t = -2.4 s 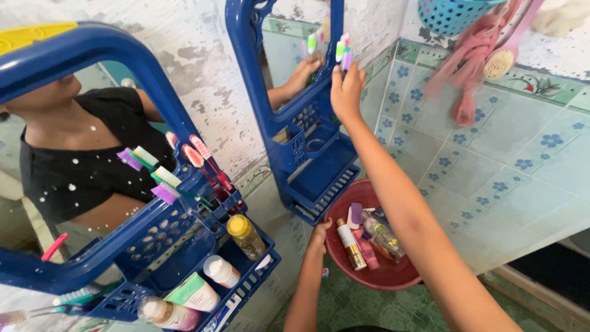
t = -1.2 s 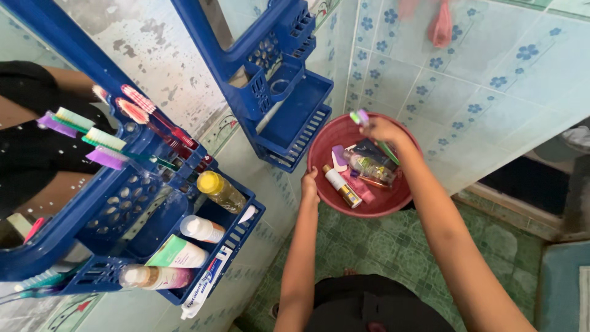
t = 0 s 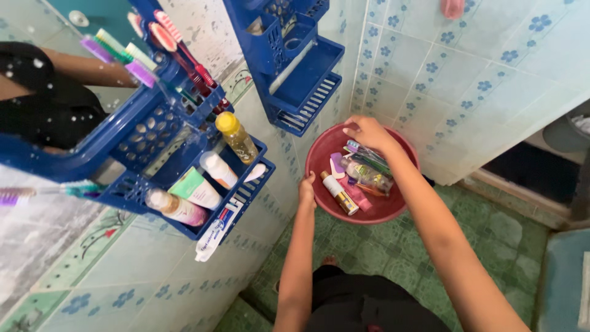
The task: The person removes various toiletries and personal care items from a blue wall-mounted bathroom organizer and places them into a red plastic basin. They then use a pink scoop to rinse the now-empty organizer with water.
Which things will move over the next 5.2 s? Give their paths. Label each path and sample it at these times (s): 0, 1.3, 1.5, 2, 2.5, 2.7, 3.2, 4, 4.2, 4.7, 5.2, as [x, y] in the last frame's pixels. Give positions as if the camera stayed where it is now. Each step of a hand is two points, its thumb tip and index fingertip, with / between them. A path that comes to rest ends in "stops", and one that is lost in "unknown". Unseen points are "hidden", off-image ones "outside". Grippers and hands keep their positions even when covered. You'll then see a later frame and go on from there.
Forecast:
red plastic basin: [362, 173] [333, 208] [333, 207] [332, 208] [337, 200] [342, 201] [350, 200] [345, 187] [345, 185] [341, 181] [338, 184]
bunch of green and purple toothbrushes: [369, 157] [229, 305] stops
bunch of red, green and purple toothbrushes: [166, 69] [166, 69] [180, 49] [162, 28] [284, 74] [343, 143] [357, 181] [326, 199] [319, 210] [314, 208] [307, 226]
left hand: [312, 168]/[315, 166] [287, 199]/[288, 190] [286, 196]/[289, 188] [285, 194]/[289, 187] [287, 190]/[291, 186] [292, 190]/[296, 184] [297, 190]/[302, 183] [292, 186]/[295, 182] [292, 185]/[296, 181] [288, 184]/[293, 179] [285, 186]/[289, 180]
right hand: [347, 131]/[348, 125] [180, 93]/[199, 43] [187, 75]/[203, 46] [174, 29]/[184, 17] [285, 47]/[288, 52] [327, 134]/[332, 132] [352, 181]/[354, 165] [316, 193]/[323, 189] [308, 205]/[315, 202] [309, 206]/[310, 197] [267, 156]/[268, 128]

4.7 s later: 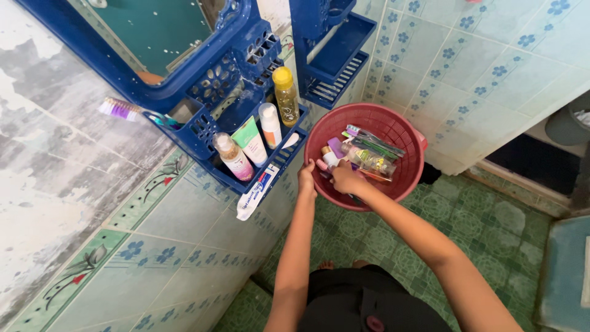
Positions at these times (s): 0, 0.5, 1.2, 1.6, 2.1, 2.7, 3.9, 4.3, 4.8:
bunch of red, green and purple toothbrushes: [339, 181] [336, 194] stops
yellow bottle with yellow cap: [286, 96] [286, 96] [310, 81] [345, 124] [344, 134] [346, 135] [334, 138] [336, 138] [331, 135]
right hand: [332, 181]/[332, 173] [306, 118]/[310, 91] [302, 99]/[314, 73] [339, 135]/[347, 114] [339, 139]/[347, 120] [341, 143]/[350, 124] [333, 139]/[331, 116] [334, 138]/[335, 115] [331, 140]/[339, 106]

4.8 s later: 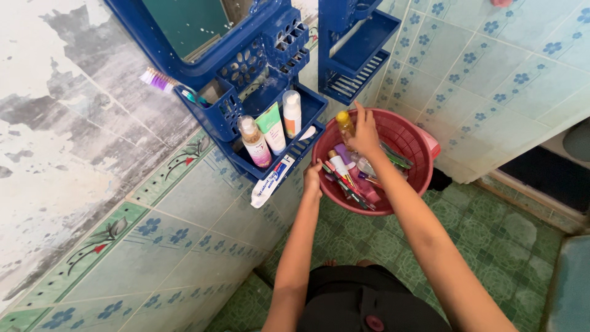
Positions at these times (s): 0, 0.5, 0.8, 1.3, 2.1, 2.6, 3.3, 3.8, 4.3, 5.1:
yellow bottle with yellow cap: [347, 129] [337, 131] [335, 140] [325, 161] stops
small white bottle with orange label: [292, 113] [292, 113] [292, 113] [292, 113] [354, 95] [335, 140] [333, 146] stops
green and white tube: [272, 129] [272, 129] [272, 129] [272, 129] [272, 129] [272, 129] [287, 123] [351, 122] [362, 128] [338, 139]
pink and white pump bottle: [254, 142] [254, 142] [254, 142] [254, 142] [254, 142] [254, 142] [254, 142] [254, 142] [254, 142] [265, 131]
right hand: [345, 134]/[356, 101] [335, 142]/[344, 107] [343, 132]/[346, 98] [302, 120]/[310, 93] [350, 108]/[356, 90] [343, 130]/[338, 116] [290, 128]/[290, 115] [357, 125]/[357, 115] [370, 126]/[371, 119] [270, 149]/[272, 126]

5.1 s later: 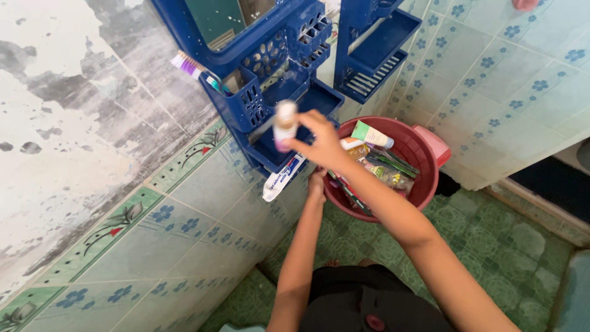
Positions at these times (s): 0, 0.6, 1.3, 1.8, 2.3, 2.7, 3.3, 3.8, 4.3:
red plastic basin: [379, 169] [388, 169] [378, 173] [374, 173] [376, 171] [383, 167] [374, 169] [366, 178] [363, 175]
pink and white pump bottle: [285, 126] [379, 141] [377, 152] stops
white and blue toothpaste tube: [283, 178] [283, 178] [283, 180] [286, 177] [340, 147] [368, 169] [337, 184] stops
bunch of purple and teal toothbrushes: [201, 73] [201, 73] [201, 73] [201, 73] [201, 73] [201, 73] [201, 73] [201, 73] [202, 49]
left hand: [327, 163]/[327, 154] [334, 161]/[336, 158] [322, 171]/[326, 170] [322, 172]/[321, 165] [325, 167]/[326, 162] [330, 163]/[332, 160] [322, 166]/[324, 161] [315, 174]/[316, 170] [312, 173]/[313, 166]
right hand: [288, 145]/[291, 122] [383, 154]/[388, 138] [295, 163]/[302, 145] [297, 163]/[294, 153] [359, 138]/[356, 127] [388, 159]/[383, 152] [339, 127]/[343, 117] [213, 101]/[229, 88] [205, 66]/[213, 57]

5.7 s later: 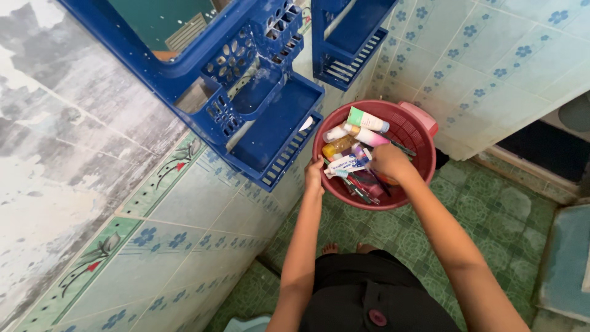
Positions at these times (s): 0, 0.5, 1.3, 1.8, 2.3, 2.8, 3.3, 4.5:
red plastic basin: [374, 155] [367, 157] [378, 178] [364, 189] [359, 189] [358, 192] [352, 191] [358, 191]
bunch of purple and teal toothbrushes: [365, 165] [370, 212] stops
white oval soap bar: [306, 124] [306, 124] [306, 124] [306, 124] [306, 124] [303, 121] [298, 123] [356, 170]
left hand: [320, 155]/[322, 150] [315, 157]/[317, 152] [333, 133]/[342, 130] [354, 132]/[353, 136] [345, 139]/[349, 134] [342, 142]/[344, 135] stops
right hand: [370, 165]/[375, 161] [408, 161]/[415, 141] [425, 158]/[418, 138] [396, 153]/[381, 139] [379, 151]/[362, 140] [313, 118]/[308, 107] [296, 128]/[286, 103] [345, 136]/[340, 128]

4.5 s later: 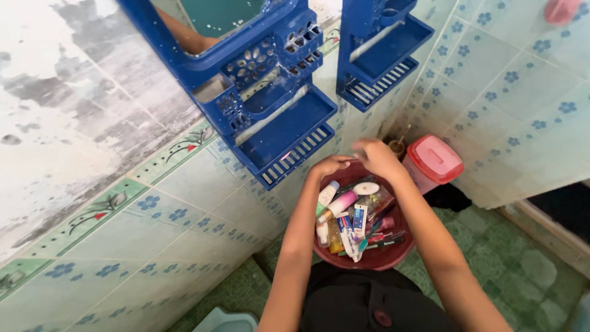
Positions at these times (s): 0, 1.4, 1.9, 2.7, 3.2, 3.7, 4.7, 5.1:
red plastic basin: [361, 216] [353, 219] [358, 226] [385, 251] [404, 259] [410, 276] [404, 260] [469, 264]
pink soap bar: hidden [296, 152] [355, 166] [401, 229] [430, 243] stops
left hand: [351, 164]/[356, 158] [343, 167]/[343, 153] [352, 176]/[356, 167] [384, 198]/[393, 192] [404, 205]/[411, 200] [410, 220]/[422, 212] [369, 217]/[377, 219] [423, 215]/[434, 220]
right hand: [357, 158]/[354, 150] [298, 152]/[290, 137] [356, 174]/[357, 161] [407, 224]/[407, 213] [458, 244]/[469, 230] [464, 285]/[468, 268] [451, 297]/[458, 289] [490, 326]/[510, 327]

